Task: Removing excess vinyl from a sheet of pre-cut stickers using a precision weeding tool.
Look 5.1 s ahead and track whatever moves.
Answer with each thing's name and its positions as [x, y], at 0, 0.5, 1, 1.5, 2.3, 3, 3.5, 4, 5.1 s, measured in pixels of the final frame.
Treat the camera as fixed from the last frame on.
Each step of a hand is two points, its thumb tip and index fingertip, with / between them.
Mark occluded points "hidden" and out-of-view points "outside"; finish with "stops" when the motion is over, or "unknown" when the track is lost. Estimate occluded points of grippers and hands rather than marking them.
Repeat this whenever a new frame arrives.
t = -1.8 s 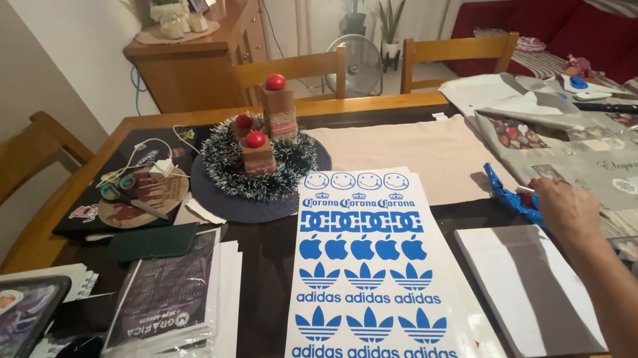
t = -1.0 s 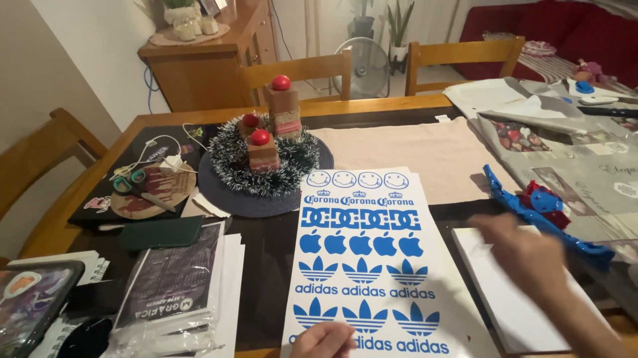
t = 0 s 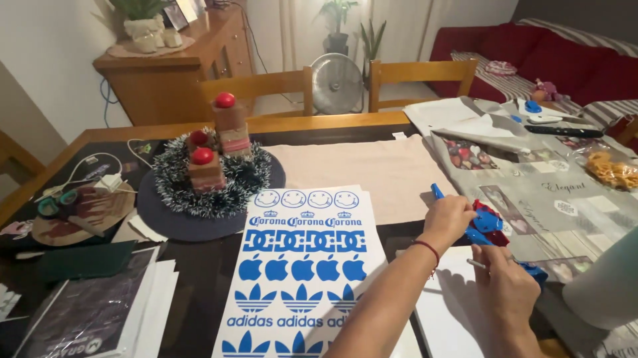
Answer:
white sheet with blue logo stickers: [301, 274] [301, 274] [301, 274] [299, 275] [301, 275] [213, 271] [141, 292] [64, 315] [52, 324]
white sheet with red stickers: [398, 326] [398, 326] [398, 326] [398, 326] [398, 326] [398, 326] [398, 326] [333, 323] [337, 324]
silver craft knife: [480, 265] [478, 262] [426, 292] [388, 314] [389, 308] [409, 293] [398, 265] [390, 242] hidden
left hand: [470, 211]/[469, 216] [445, 226]/[453, 225] [243, 262]/[237, 260] [245, 247]/[232, 238] [259, 240]/[255, 220] [144, 240]/[151, 217] unknown
right hand: [479, 250]/[486, 262] [479, 248]/[486, 260] [417, 287]/[410, 271] [375, 308]/[372, 297] [375, 300]/[376, 296] [397, 292]/[399, 271] [414, 323]/[410, 311] [349, 239]/[377, 241] [355, 246]/[375, 236]

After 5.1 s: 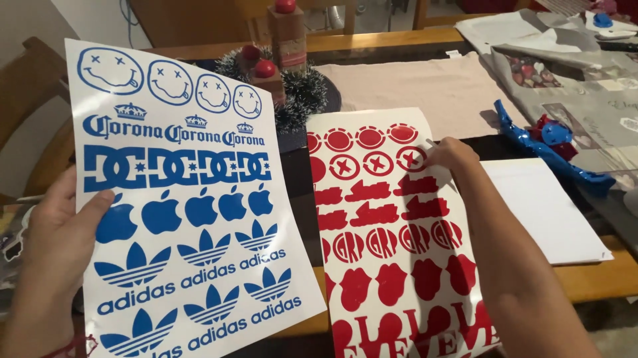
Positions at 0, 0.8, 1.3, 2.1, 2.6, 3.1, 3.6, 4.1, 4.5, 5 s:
white sheet with blue logo stickers: [189, 214] [302, 191] [317, 209] [316, 157] [322, 165] [325, 165] [336, 175] stops
white sheet with red stickers: [394, 239] [463, 219] [419, 199] [397, 173] [396, 153] [391, 170] [401, 175] stops
silver craft knife: hidden hidden [532, 87] [490, 74] [521, 116] [556, 163] [586, 336] outside [536, 282] outside
left hand: [113, 187]/[100, 169] [260, 165]/[261, 145] [331, 175]/[316, 165] [326, 179]/[321, 168] [338, 192]/[324, 173] [332, 202]/[316, 178] [418, 286]/[418, 258] [456, 327]/[452, 256] [457, 316]/[450, 254] [456, 316]/[452, 263]
right hand: [420, 165]/[438, 156] [625, 169]/[615, 139] [500, 101]/[499, 97] [465, 77]/[473, 81] [463, 74]/[474, 65] [568, 145]/[562, 152] [614, 343]/[575, 336] [536, 347]/[523, 352] [540, 270]/[509, 285] [566, 340]/[550, 351]

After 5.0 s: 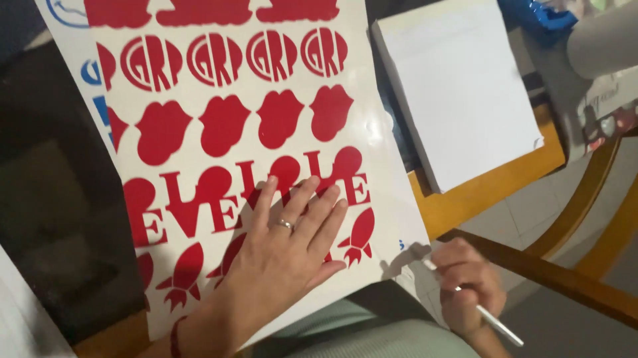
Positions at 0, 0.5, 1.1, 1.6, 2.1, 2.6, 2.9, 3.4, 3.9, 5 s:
silver craft knife: [474, 303] [433, 280] [429, 270] [440, 275] [434, 272] [435, 268] [435, 268] [433, 268] [435, 267] [428, 266]
left hand: [347, 261]/[342, 200] [352, 256]/[337, 232] [346, 263]/[340, 225] [348, 289]/[348, 215] [345, 283]/[344, 215] [325, 240]/[340, 214] [327, 238]/[345, 213] [332, 237]/[345, 215] [335, 238]/[346, 215] [343, 221]/[341, 232]
right hand: [461, 276]/[441, 281] [417, 269]/[407, 270] [422, 263]/[405, 265] [431, 269]/[418, 261] [422, 263]/[411, 258] [424, 248]/[420, 259] [419, 247]/[417, 257] [416, 248]/[413, 255] [417, 245]/[413, 255] [414, 258]/[410, 261]

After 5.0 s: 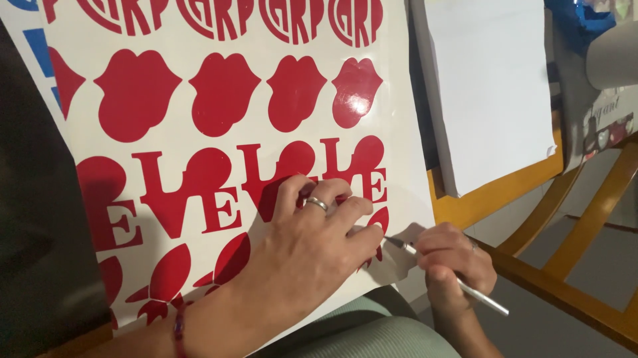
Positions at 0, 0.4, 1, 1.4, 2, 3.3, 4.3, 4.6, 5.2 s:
white sheet with red stickers: [239, 58] [239, 58] [239, 58] [239, 58] [239, 58] [239, 58] [239, 58] [246, 57] [255, 53]
silver craft knife: [449, 275] [455, 290] [451, 283] [450, 280] [458, 292] [446, 288] [469, 307] [480, 328] [421, 312]
left hand: [363, 223]/[361, 235] [358, 214]/[353, 235] [360, 226]/[354, 241] [361, 229]/[350, 247] [369, 220]/[367, 248] [348, 231]/[348, 245] [378, 242]/[371, 249] [354, 225]/[349, 235] [297, 248]/[309, 254]
right hand: [437, 267]/[424, 266] [437, 269]/[423, 272] [428, 255]/[416, 261] [425, 255]/[414, 260] [446, 285]/[426, 280] [424, 263]/[413, 271] [462, 300]/[437, 291] [469, 311]/[442, 304] [400, 296]/[390, 291]

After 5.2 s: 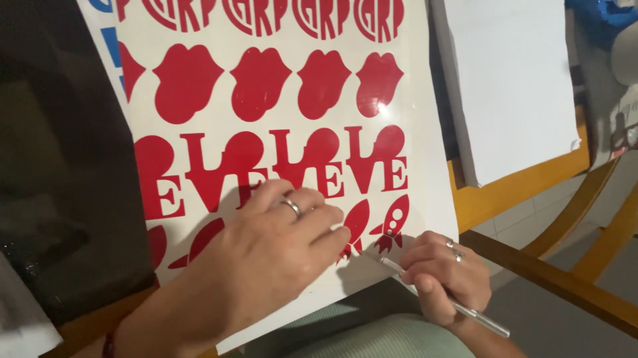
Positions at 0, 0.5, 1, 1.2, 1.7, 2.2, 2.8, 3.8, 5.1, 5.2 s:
silver craft knife: [439, 293] [423, 282] [422, 279] [420, 279] [427, 278] [428, 274] [426, 271] [428, 269] [387, 289] [384, 286]
left hand: [320, 225]/[331, 233] [324, 229]/[324, 232] [341, 254]/[332, 233] [346, 261]/[337, 233] [343, 227]/[339, 236] [338, 218]/[340, 229] [354, 239]/[349, 232] [346, 218]/[354, 217] [281, 239]/[281, 250] [275, 239]/[279, 247]
right hand: [418, 276]/[408, 275] [406, 261]/[398, 267] [402, 262]/[395, 264] [396, 266]/[393, 262] [415, 269]/[399, 269] [406, 254]/[397, 259] [403, 257]/[395, 256] [407, 248]/[397, 251] [356, 270]/[359, 274] [355, 267]/[355, 272]

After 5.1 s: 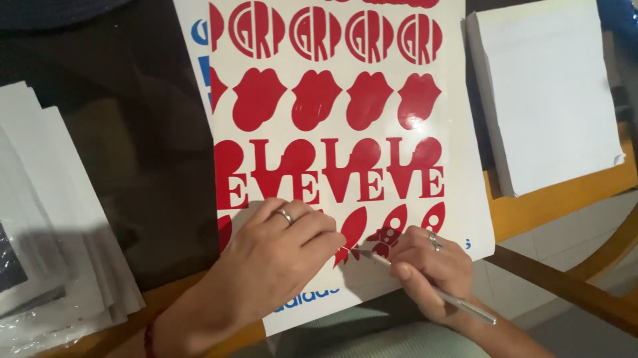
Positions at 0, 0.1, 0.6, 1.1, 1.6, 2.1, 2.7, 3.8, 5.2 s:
silver craft knife: [426, 286] [423, 283] [421, 279] [424, 275] [429, 275] [428, 273] [447, 267] [422, 275] [427, 270]
left hand: [331, 233]/[330, 242] [325, 233]/[328, 240] [326, 238]/[330, 239] [344, 246]/[338, 244] [336, 226]/[331, 236] [333, 221]/[337, 231] [346, 232]/[338, 239] [328, 232]/[335, 223] [330, 212]/[342, 215]
right hand: [397, 266]/[398, 272] [396, 263]/[395, 271] [390, 261]/[390, 266] [395, 263]/[389, 266] [398, 252]/[396, 260] [397, 253]/[396, 258] [422, 247]/[411, 260] [398, 255]/[398, 260] [405, 244]/[401, 253]

